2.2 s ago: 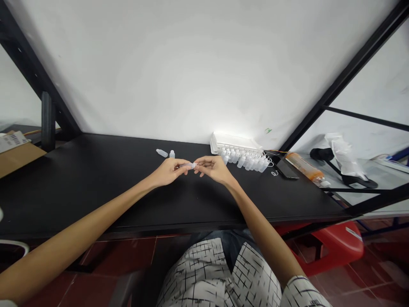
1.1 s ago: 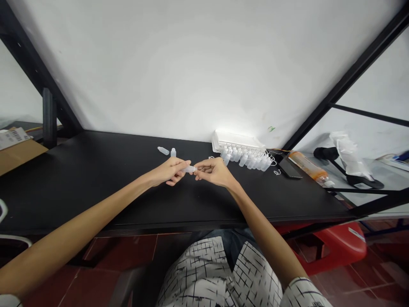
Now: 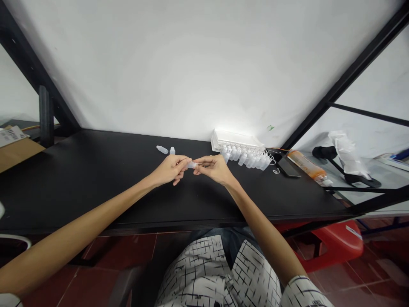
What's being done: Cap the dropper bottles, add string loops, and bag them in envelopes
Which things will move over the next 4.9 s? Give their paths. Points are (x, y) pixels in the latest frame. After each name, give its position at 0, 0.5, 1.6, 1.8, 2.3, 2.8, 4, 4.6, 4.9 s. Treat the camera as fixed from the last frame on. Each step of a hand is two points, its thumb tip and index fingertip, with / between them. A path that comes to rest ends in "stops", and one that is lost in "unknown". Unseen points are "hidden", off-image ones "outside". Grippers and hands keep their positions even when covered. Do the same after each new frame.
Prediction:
translucent dropper bottle: (191, 165) (187, 164) (189, 165) (190, 164) (186, 161) (188, 162) (181, 149) (172, 150) (169, 149)
thin white string loop: hidden hidden hidden hidden hidden hidden (186, 140) (179, 139) (176, 139)
left hand: (193, 160)/(187, 170) (192, 155)/(191, 165) (193, 157)/(185, 169) (193, 159)/(186, 168) (194, 160)/(192, 163) (191, 164)/(193, 167) (187, 152)/(185, 146) (178, 144)/(178, 141) (171, 135)/(172, 144)
right hand: (193, 168)/(191, 165) (191, 168)/(190, 167) (191, 168)/(190, 169) (191, 166)/(191, 166) (193, 163)/(195, 162) (194, 164)/(192, 162) (211, 148)/(210, 143) (183, 160)/(181, 158) (178, 161)/(175, 161)

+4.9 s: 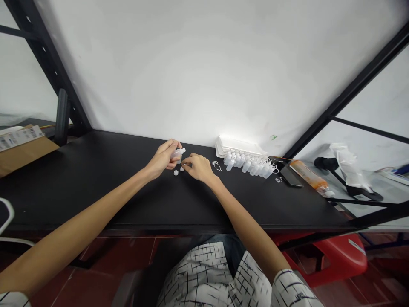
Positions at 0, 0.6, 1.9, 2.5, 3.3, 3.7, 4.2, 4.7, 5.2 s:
translucent dropper bottle: (178, 153) (182, 159) (185, 163) (186, 164) (187, 163) (189, 165) (186, 169) (190, 178) (187, 159)
small white bottle cap: (185, 165) (190, 157) (190, 163) (192, 164) (192, 164) (194, 166) (192, 170) (195, 179) (195, 158)
thin white string loop: (185, 145) (178, 144) (183, 145) (183, 146) (185, 145) (187, 147) (187, 152) (195, 162) (199, 150)
left hand: (180, 140)/(180, 149) (185, 145)/(182, 155) (187, 150)/(185, 160) (189, 152)/(186, 161) (190, 151)/(187, 160) (191, 152)/(188, 161) (190, 158)/(186, 166) (195, 167)/(190, 174) (196, 159)/(194, 163)
right hand: (184, 165)/(181, 165) (191, 154)/(193, 156) (189, 159)/(193, 170) (190, 162)/(191, 165) (192, 161)/(196, 170) (191, 162)/(194, 166) (194, 158)/(197, 167) (198, 161)/(195, 161) (209, 151)/(205, 154)

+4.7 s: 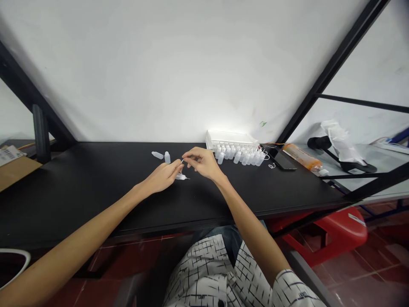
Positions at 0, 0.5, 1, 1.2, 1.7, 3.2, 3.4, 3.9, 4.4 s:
translucent dropper bottle: (179, 177) (168, 159) (167, 159) (167, 159) (167, 159) (234, 158) stops
translucent dropper bottle: (157, 155) (157, 155) (157, 155) (157, 155) (157, 155) (159, 155) (159, 156) (152, 145) (171, 156)
small white bottle cap: (183, 177) (178, 156) (178, 157) (178, 157) (179, 157) (239, 151) hidden hidden hidden
thin white string loop: (182, 160) (182, 148) (180, 149) (180, 149) (179, 150) hidden hidden hidden hidden
thin white string loop: hidden hidden hidden hidden hidden (209, 161) (209, 161) (205, 157) (202, 151)
left hand: (183, 165)/(180, 173) (180, 157)/(180, 162) (181, 156)/(179, 162) (181, 157)/(179, 163) (183, 157)/(180, 164) (153, 158)/(162, 153) (156, 158)/(160, 156) (158, 145)/(157, 145) (180, 157)/(175, 161)
right hand: (184, 159)/(182, 159) (191, 147)/(189, 151) (187, 151)/(186, 153) (187, 151)/(186, 154) (185, 152)/(185, 155) (235, 151)/(233, 152) (234, 149)/(233, 149) (206, 154)/(206, 155) (200, 154)/(201, 155)

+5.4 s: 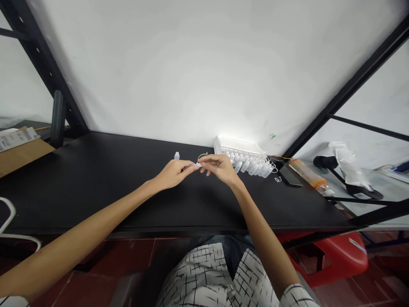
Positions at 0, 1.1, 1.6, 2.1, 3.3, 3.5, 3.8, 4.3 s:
translucent dropper bottle: (194, 166) (188, 166) (192, 163) (191, 165) (192, 168) (194, 171) (189, 160) (177, 157)
thin white string loop: (202, 155) (195, 165) (198, 162) (198, 165) (198, 167) (200, 170) (202, 162) (184, 147)
left hand: (197, 166)/(196, 173) (193, 154)/(189, 170) (194, 160)/(196, 163) (198, 168)/(200, 163) (199, 170)/(201, 167) (201, 172)/(202, 170) (195, 162)/(194, 157) (183, 147)/(181, 157)
right hand: (201, 164)/(198, 162) (196, 167)/(190, 165) (196, 166)/(194, 165) (196, 167)/(198, 167) (198, 168)/(198, 168) (199, 166)/(201, 169) (210, 153)/(206, 156) (183, 166)/(180, 164)

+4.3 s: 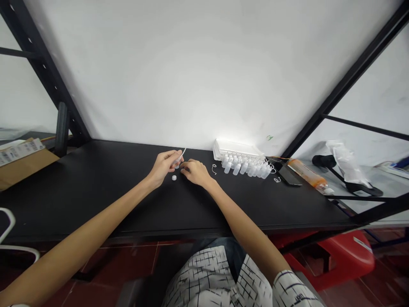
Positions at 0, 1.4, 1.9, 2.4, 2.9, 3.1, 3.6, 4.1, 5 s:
translucent dropper bottle: (177, 161) (187, 164) (187, 167) (188, 168) (189, 171) (191, 171) (191, 169) (191, 170) (180, 161)
small white bottle cap: (183, 171) (193, 163) (193, 166) (194, 167) (194, 169) (196, 169) (195, 166) (195, 167) (185, 156)
thin white string loop: (183, 152) hidden hidden hidden hidden hidden hidden hidden (193, 166)
left hand: (183, 152)/(181, 162) (191, 168)/(195, 164) (192, 169)/(196, 168) (193, 169)/(196, 170) (192, 171)/(197, 171) (194, 171)/(199, 170) (193, 169)/(199, 164) (194, 172)/(199, 167) (190, 160)/(192, 155)
right hand: (183, 170)/(180, 168) (193, 158)/(194, 166) (192, 159)/(196, 172) (193, 161)/(196, 172) (194, 166)/(197, 173) (196, 162)/(200, 174) (193, 165)/(199, 173) (194, 165)/(198, 174) (194, 162)/(194, 160)

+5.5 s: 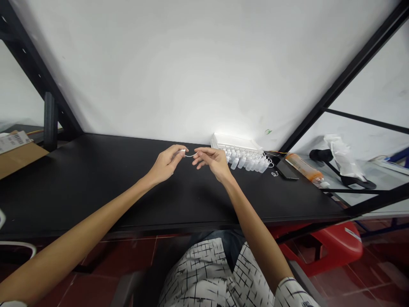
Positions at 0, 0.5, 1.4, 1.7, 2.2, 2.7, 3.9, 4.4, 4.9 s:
translucent dropper bottle: (178, 155) (182, 159) (183, 160) (183, 160) (183, 162) (184, 160) (226, 151) hidden hidden
translucent dropper bottle: (173, 153) (173, 153) (173, 153) (173, 153) (173, 153) (173, 153) (174, 156) (176, 153) (181, 157)
small white bottle cap: (183, 151) (187, 157) (188, 157) (188, 157) (188, 161) (189, 159) (223, 147) hidden hidden
thin white string loop: (190, 156) (190, 163) (189, 163) (189, 163) (189, 166) (192, 165) hidden hidden hidden
thin white string loop: hidden hidden hidden hidden hidden hidden (211, 164) (204, 165) (200, 166)
left hand: (186, 152)/(188, 152) (190, 157)/(194, 154) (190, 158)/(195, 155) (189, 158)/(195, 155) (188, 161)/(195, 158) (191, 161)/(196, 155) (176, 155)/(176, 154) (179, 154)/(179, 154) (184, 159)/(183, 157)
right hand: (197, 152)/(194, 152) (195, 156)/(192, 156) (194, 157)/(192, 158) (193, 157)/(192, 158) (192, 160)/(191, 163) (194, 157)/(192, 160) (223, 147)/(221, 147) (209, 165)/(208, 167) (204, 166)/(202, 167)

